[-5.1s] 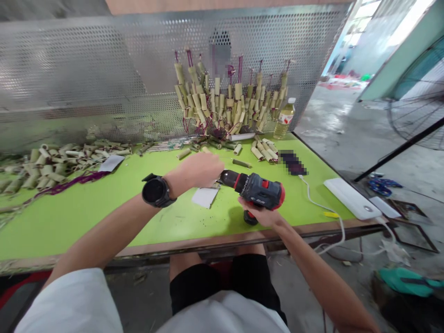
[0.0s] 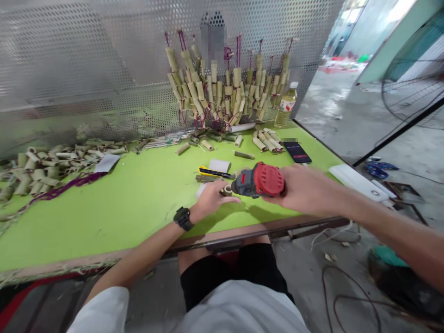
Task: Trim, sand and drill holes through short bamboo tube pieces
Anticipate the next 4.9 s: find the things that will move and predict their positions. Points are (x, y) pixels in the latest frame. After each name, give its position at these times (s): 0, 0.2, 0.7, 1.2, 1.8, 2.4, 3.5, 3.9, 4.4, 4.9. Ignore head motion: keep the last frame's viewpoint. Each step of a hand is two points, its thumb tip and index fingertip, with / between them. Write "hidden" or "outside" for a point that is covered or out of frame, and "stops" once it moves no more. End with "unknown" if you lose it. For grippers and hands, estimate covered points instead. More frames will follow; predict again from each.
red and black cordless drill: (258, 181) (253, 176) (237, 170) (236, 174) (240, 174) (248, 174) (239, 179) (237, 182) (253, 186) (255, 193)
short bamboo tube: (226, 191) (229, 197) (225, 198) (224, 199) (223, 199) (222, 198) (224, 200) (223, 203) (223, 197) (221, 194)
left hand: (241, 200)/(229, 194) (243, 206)/(230, 200) (235, 206)/(231, 201) (234, 205)/(227, 204) (233, 204)/(226, 203) (233, 204)/(223, 205) (233, 204)/(227, 205) (235, 208)/(227, 207) (229, 199)/(229, 193) (226, 195)/(226, 190)
right hand: (267, 198)/(275, 197) (264, 194)/(270, 190) (253, 186)/(256, 187) (251, 190)/(253, 185) (249, 192)/(253, 188) (253, 195)/(255, 191) (250, 198)/(255, 192) (250, 200)/(256, 190) (268, 200)/(277, 195) (266, 207)/(277, 203)

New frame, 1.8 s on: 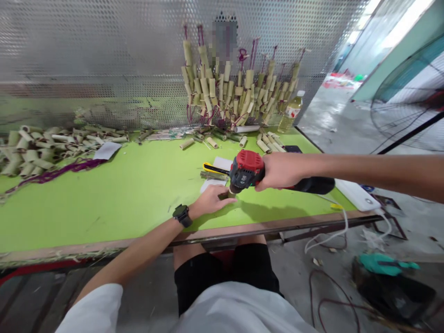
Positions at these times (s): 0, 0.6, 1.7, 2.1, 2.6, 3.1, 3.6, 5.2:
red and black cordless drill: (250, 170) (257, 171) (248, 175) (246, 178) (263, 181) (265, 189) (253, 179) (265, 187)
left hand: (238, 199)/(229, 198) (238, 199)/(226, 200) (238, 200)/(230, 200) (239, 203)/(231, 203) (234, 194)/(234, 189) (231, 190)/(231, 185) (235, 195)/(231, 191) (238, 198)/(236, 196)
right hand: (257, 188)/(261, 184) (260, 191)/(262, 188) (257, 193)/(262, 188) (258, 195)/(263, 187) (278, 196)/(287, 192) (276, 202)/(286, 200) (265, 193)/(271, 189) (271, 199)/(274, 198)

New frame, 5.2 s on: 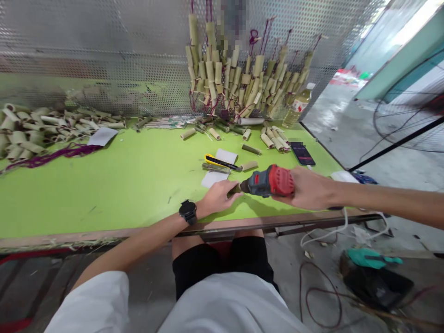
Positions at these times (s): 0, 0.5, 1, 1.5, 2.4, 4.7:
red and black cordless drill: (271, 182) (265, 173) (282, 157) (272, 154) (268, 157) hidden
short bamboo tube: (234, 190) (234, 190) (210, 153) (215, 133) (222, 139) (237, 146)
left hand: (241, 193)/(238, 191) (241, 192)/(239, 189) (216, 154)/(213, 145) (221, 136)/(217, 129) (222, 140)/(223, 142) (229, 147)/(229, 149)
right hand: (277, 195)/(279, 194) (278, 186)/(277, 185) (260, 172)/(264, 174) (253, 164)/(254, 169) (252, 163)/(249, 158) unknown

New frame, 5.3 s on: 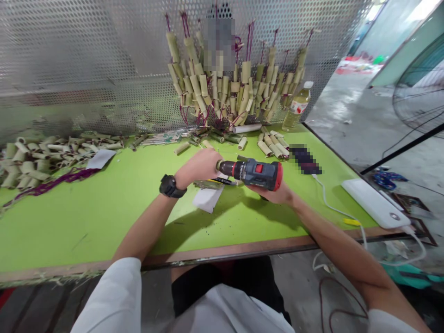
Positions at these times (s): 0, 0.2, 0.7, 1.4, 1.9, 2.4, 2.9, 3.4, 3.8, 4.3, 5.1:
red and black cordless drill: (258, 175) (268, 167) (265, 175) (277, 165) (274, 167) (274, 167) (274, 167) (267, 172) (262, 176) (263, 171) (260, 173)
short bamboo tube: (218, 165) (226, 159) (222, 167) (207, 147) (214, 153) (219, 153) (209, 156) (213, 150) (219, 155) (222, 160) (219, 157)
left hand: (216, 170)/(215, 173) (219, 158)/(225, 159) (214, 168)/(213, 172) (218, 143)/(211, 151) (230, 150)/(223, 146) (235, 156)/(227, 148) (234, 162)/(218, 151) (221, 150)/(214, 152) (213, 153)/(216, 156) (216, 159)/(222, 159) (211, 161)/(216, 161)
right hand: (245, 186)/(242, 182) (249, 183)/(252, 186) (246, 185)/(246, 180) (257, 176)/(259, 179) (256, 179)/(254, 180) (256, 178)/(253, 177) (256, 179)/(255, 181) unknown

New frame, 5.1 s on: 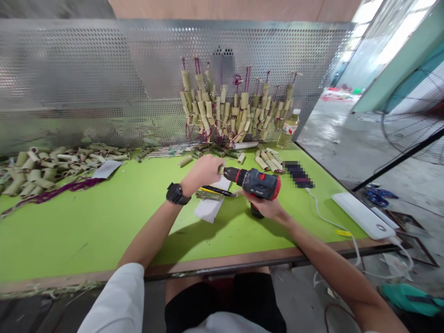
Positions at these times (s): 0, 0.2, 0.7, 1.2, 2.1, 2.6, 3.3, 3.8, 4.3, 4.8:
red and black cordless drill: (258, 184) (256, 184) (256, 184) (258, 182) (263, 188) (263, 190) (262, 193) (248, 194) (246, 191) (251, 185)
short bamboo tube: (221, 169) (219, 169) (220, 171) (221, 171) (212, 159) (211, 162) (216, 161) (217, 165) (218, 169) (220, 171)
left hand: (214, 173)/(218, 173) (213, 173)/(218, 171) (211, 172)/(216, 170) (210, 168)/(219, 165) (223, 158)/(215, 160) (224, 159)/(216, 161) (224, 162)/(228, 157) (229, 166)/(223, 165) (226, 167)/(219, 168) (227, 168)/(222, 172)

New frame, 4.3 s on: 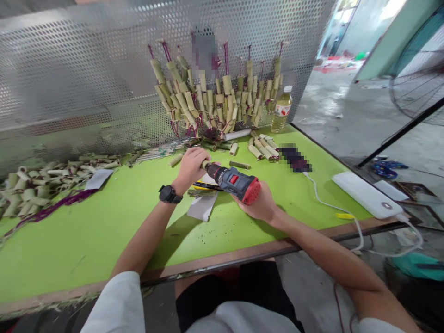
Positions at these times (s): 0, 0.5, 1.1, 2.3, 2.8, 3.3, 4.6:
red and black cordless drill: (237, 184) (241, 178) (251, 173) (253, 172) (253, 176) (250, 177) hidden
short bamboo tube: (205, 165) (208, 167) (212, 166) (215, 170) (212, 164) (213, 173) (200, 155)
left hand: (214, 161)/(207, 164) (215, 163)/(210, 167) (214, 162)/(213, 165) (207, 169)/(212, 169) (205, 164)/(209, 163) (205, 171)/(212, 171) (200, 154)/(206, 150)
right hand: (231, 196)/(232, 194) (231, 190)/(225, 181) (235, 188)/(237, 189) (237, 192)/(244, 195) (231, 194)/(241, 199) (240, 191)/(240, 192) unknown

